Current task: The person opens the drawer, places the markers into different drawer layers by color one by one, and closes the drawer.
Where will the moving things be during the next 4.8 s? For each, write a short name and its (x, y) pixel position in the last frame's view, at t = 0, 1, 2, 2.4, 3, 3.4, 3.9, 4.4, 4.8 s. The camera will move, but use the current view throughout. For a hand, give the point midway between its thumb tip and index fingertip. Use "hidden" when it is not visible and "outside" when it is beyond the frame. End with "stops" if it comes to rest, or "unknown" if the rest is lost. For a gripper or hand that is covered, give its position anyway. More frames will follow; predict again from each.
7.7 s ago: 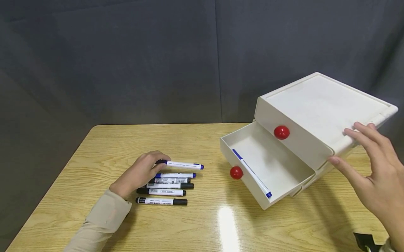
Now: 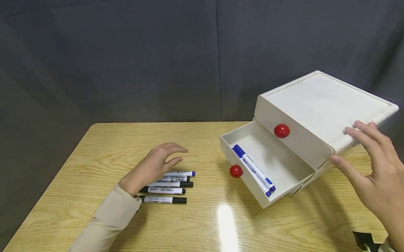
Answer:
white marker with blue cap: (174, 174) (174, 174) (174, 174) (173, 173) (172, 172) (172, 172) (175, 168) (180, 165) (188, 158)
left hand: (188, 154) (176, 161) (171, 169) (167, 170) (165, 170) (165, 169) (168, 166) (173, 162) (179, 156)

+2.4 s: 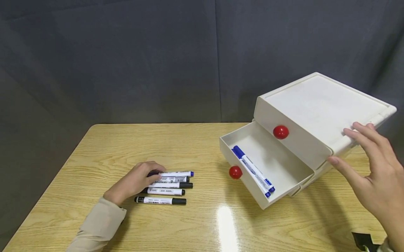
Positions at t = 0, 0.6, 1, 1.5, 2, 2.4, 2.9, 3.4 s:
white marker with blue cap: (172, 174) (172, 173) (172, 173) (175, 169) (180, 165) (187, 159) (198, 154) hidden
left hand: (167, 171) (165, 171) (165, 170) (168, 167) (173, 163) (179, 157) (187, 152) unknown

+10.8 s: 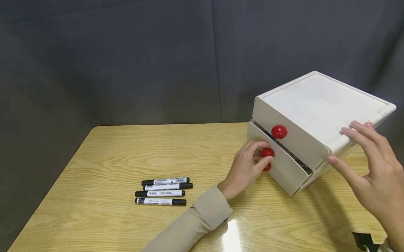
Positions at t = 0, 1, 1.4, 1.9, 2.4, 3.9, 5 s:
white bottom drawer with red knob: (278, 178) (278, 178) (275, 173) (273, 173) (268, 173) (260, 176) (257, 178)
left hand: (268, 151) (266, 156) (266, 163) (264, 164) (256, 170) (239, 179) (234, 182)

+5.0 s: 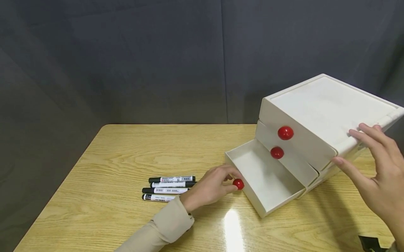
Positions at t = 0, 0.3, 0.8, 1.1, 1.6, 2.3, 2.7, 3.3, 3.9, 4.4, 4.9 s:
white marker with black cap: (172, 179) (172, 179) (172, 179) (172, 179) (172, 179) (172, 179) (172, 179) (172, 179) (172, 179) (173, 178) (177, 173)
left hand: (240, 182) (235, 173) (226, 165) (220, 162) (206, 160) (185, 161) (176, 162) (168, 167) (166, 172) (168, 174) (171, 170)

